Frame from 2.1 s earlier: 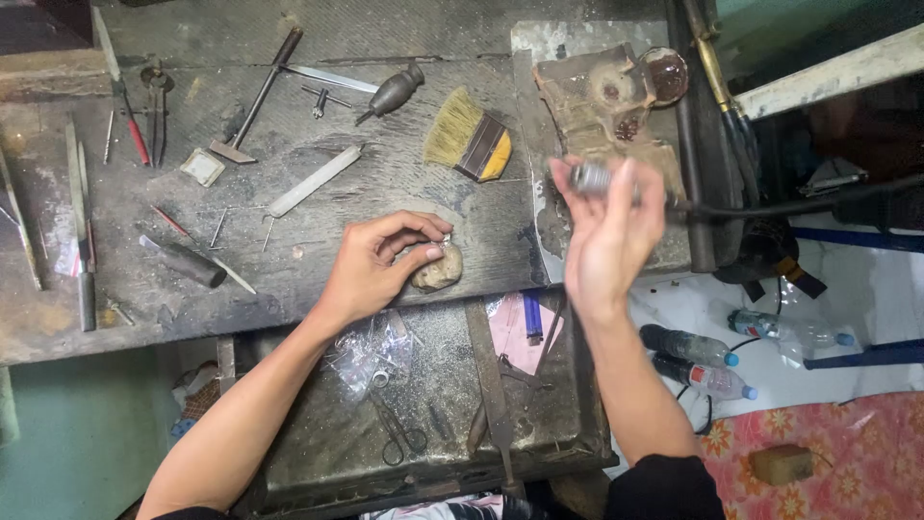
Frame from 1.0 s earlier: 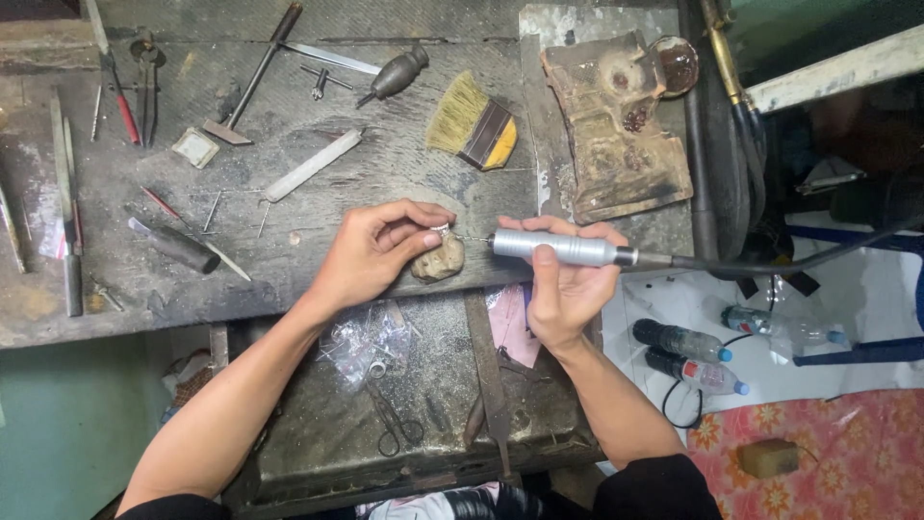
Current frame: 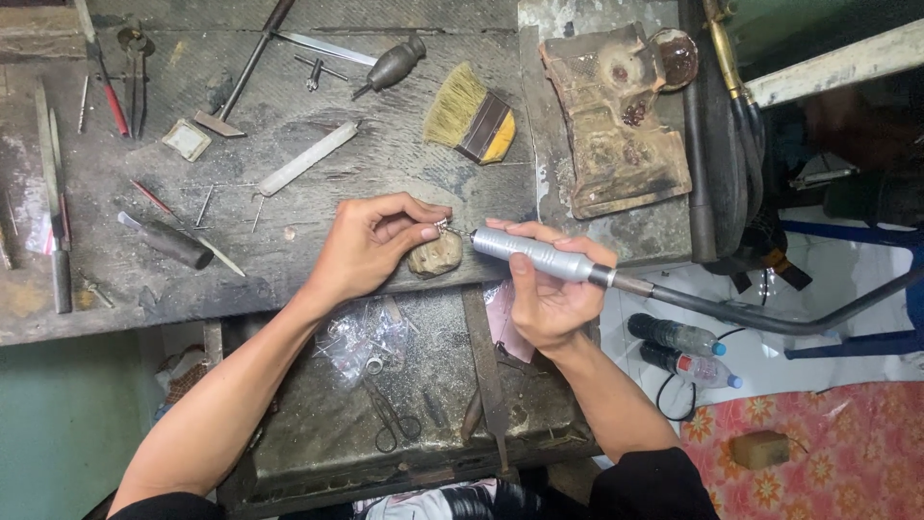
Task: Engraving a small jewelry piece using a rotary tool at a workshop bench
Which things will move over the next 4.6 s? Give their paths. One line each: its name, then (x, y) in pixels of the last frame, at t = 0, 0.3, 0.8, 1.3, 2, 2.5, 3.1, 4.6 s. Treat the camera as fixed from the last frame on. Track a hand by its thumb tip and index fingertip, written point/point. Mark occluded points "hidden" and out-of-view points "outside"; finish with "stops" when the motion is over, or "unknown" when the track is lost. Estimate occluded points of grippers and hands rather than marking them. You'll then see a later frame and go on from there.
silver rotary tool handpiece: (536, 254) (535, 253) (525, 249) (525, 246) (521, 246) (564, 244) (542, 249) (537, 251)
right hand: (513, 255)/(554, 250) (509, 251)/(551, 249) (482, 249)/(521, 237) (484, 244)/(520, 230) (479, 244)/(515, 233) (533, 239)/(574, 232) (520, 244)/(556, 235) (516, 250)/(548, 243)

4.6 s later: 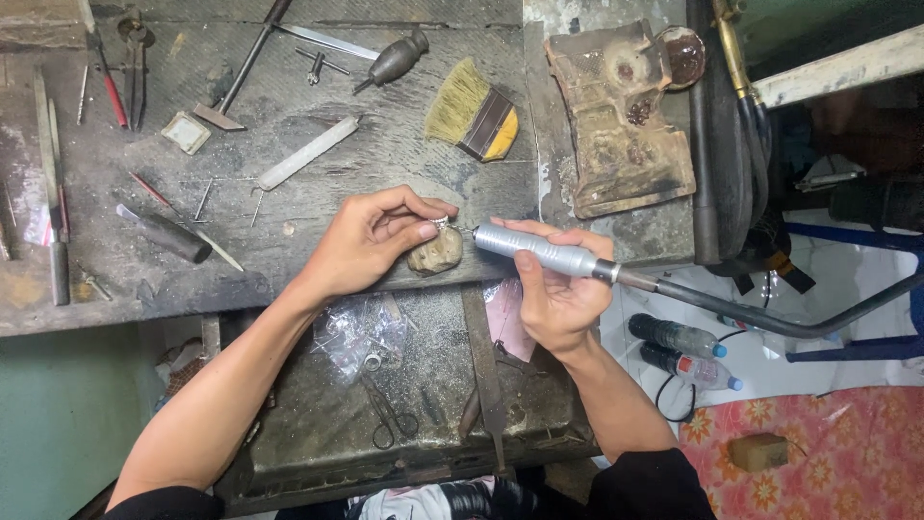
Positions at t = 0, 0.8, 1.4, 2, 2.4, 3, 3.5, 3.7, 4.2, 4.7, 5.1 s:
right hand: (516, 248)/(549, 242) (511, 247)/(546, 241) (495, 245)/(530, 233) (489, 238)/(496, 223) (498, 230)/(495, 215) (493, 230)/(490, 214) (503, 242)/(494, 226) (499, 239)/(495, 225) (497, 238)/(496, 222) (498, 239)/(499, 223) (488, 239)/(492, 220)

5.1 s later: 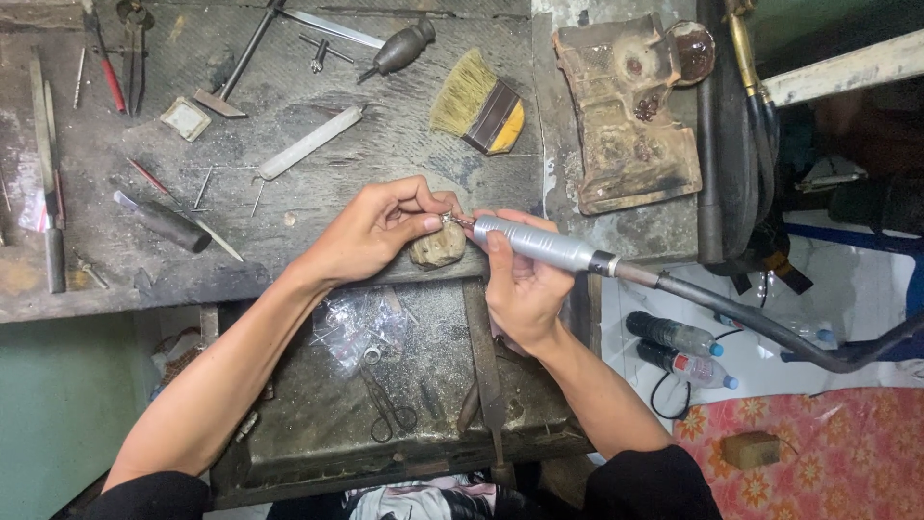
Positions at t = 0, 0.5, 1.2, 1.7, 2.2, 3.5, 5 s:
silver rotary tool handpiece: (536, 243) (535, 240) (538, 236) (537, 238) (573, 249) (541, 247) (559, 243)
right hand: (493, 234)/(498, 215) (487, 231)/(496, 212) (483, 228)/(490, 212) (479, 229)/(485, 213) (524, 224)/(552, 203) (498, 236)/(548, 234) (522, 236)/(571, 233)

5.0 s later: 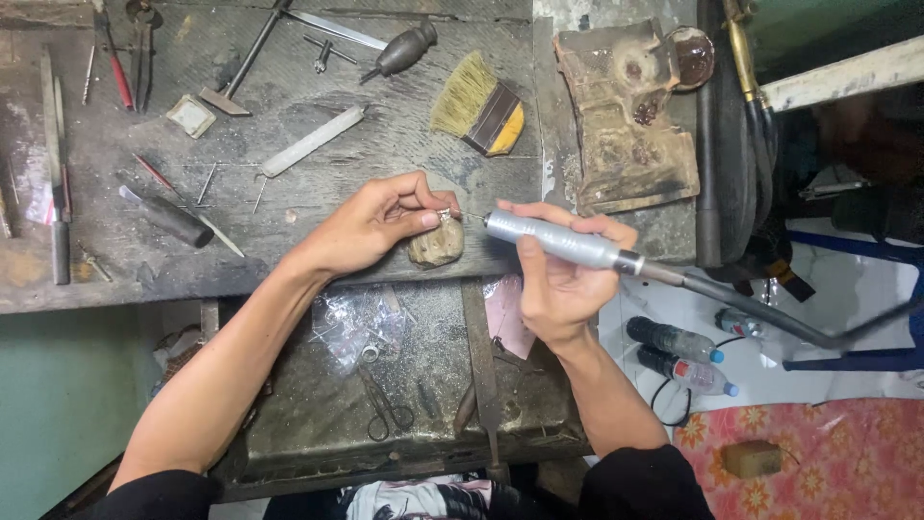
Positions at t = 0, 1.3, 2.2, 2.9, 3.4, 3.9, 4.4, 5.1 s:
silver rotary tool handpiece: (554, 240) (526, 232) (522, 236) (557, 253) (552, 249) (558, 250) (563, 247) (534, 266)
small silver ring: (443, 214) (444, 215) (444, 217) (444, 214) (444, 213) (439, 212) (411, 204) (411, 204)
white wax candle stick: (313, 142) (313, 142) (313, 142) (313, 142) (313, 142) (313, 142) (313, 142) (411, 221)
left hand: (438, 219)/(444, 221) (439, 219)/(443, 220) (440, 219)/(443, 221) (437, 218)/(449, 215) (433, 219)/(448, 213) (435, 225)/(441, 211) (401, 224)/(390, 184) (407, 233)/(409, 221)
right hand: (517, 233)/(566, 230) (491, 230)/(522, 217) (478, 234)/(511, 221) (515, 241)/(558, 239) (516, 239)/(554, 243) (528, 240)/(567, 243) (536, 237)/(574, 240) (501, 266)/(544, 256)

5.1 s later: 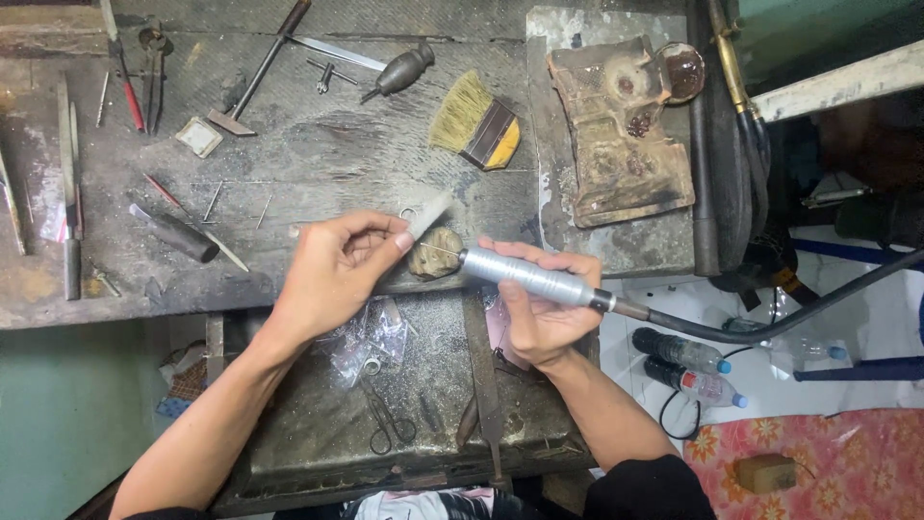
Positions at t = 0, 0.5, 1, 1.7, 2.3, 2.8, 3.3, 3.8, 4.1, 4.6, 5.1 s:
silver rotary tool handpiece: (528, 276) (525, 267) (551, 254) (542, 257) (535, 257) (535, 258) (526, 260) (523, 256) stops
small silver ring: (407, 215) (407, 215) (423, 220) (445, 227) stops
white wax candle stick: (409, 234) (407, 242) (298, 123) stops
left hand: (405, 246)/(407, 234) (405, 253)/(409, 244) (406, 231)/(422, 220) (437, 232)/(445, 226) (435, 233)/(441, 231) stops
right hand: (496, 276)/(538, 266) (491, 266)/(531, 254) (533, 248)/(573, 234) (517, 248)/(558, 249) (505, 250)/(545, 251) (508, 250)/(547, 252) (485, 257)/(517, 244) (484, 255)/(509, 238) (475, 253)/(504, 240) (473, 249)/(504, 235) (469, 255)/(491, 240)

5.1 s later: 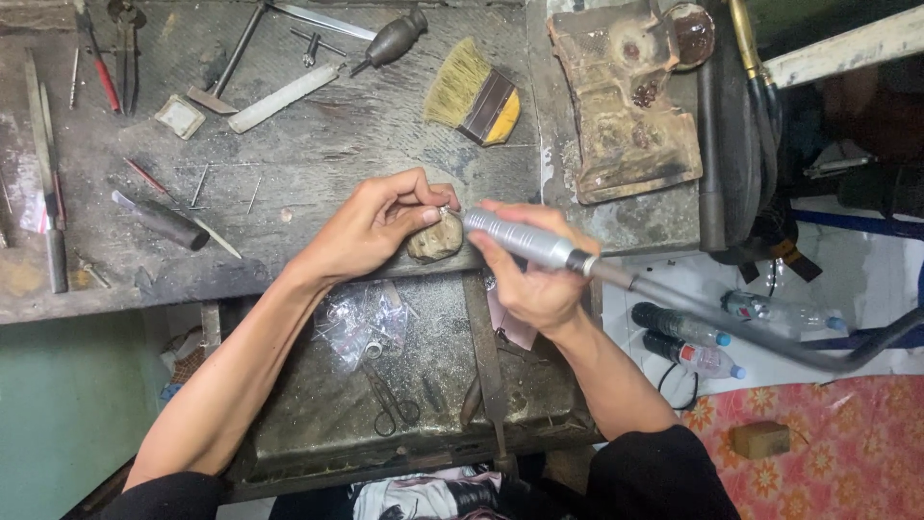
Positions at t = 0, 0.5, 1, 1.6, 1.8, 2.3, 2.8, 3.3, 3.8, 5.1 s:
silver rotary tool handpiece: (520, 237) (527, 233) (570, 229) (537, 235) (536, 234) (527, 233) (527, 234) (525, 235) (569, 240) (569, 204)
small silver ring: (443, 211) (445, 211) (442, 209) (441, 208) (441, 209) (443, 211) (443, 210) (443, 211) (441, 208) (426, 190)
left hand: (437, 213)/(438, 214) (436, 213)/(437, 212) (432, 213)/(440, 209) (433, 214)/(437, 210) (435, 215)/(439, 210) (437, 215)/(439, 214) (436, 216)/(439, 216) (435, 216)/(437, 215) (433, 214)/(442, 207) (415, 182)/(427, 175)
right hand: (471, 235)/(493, 219) (474, 231)/(504, 211) (535, 225)/(569, 213) (501, 233)/(545, 227) (501, 233)/(545, 226) (483, 233)/(525, 222) (477, 233)/(521, 222) (471, 233)/(517, 223) (521, 227)/(575, 224) (542, 191)/(594, 186)

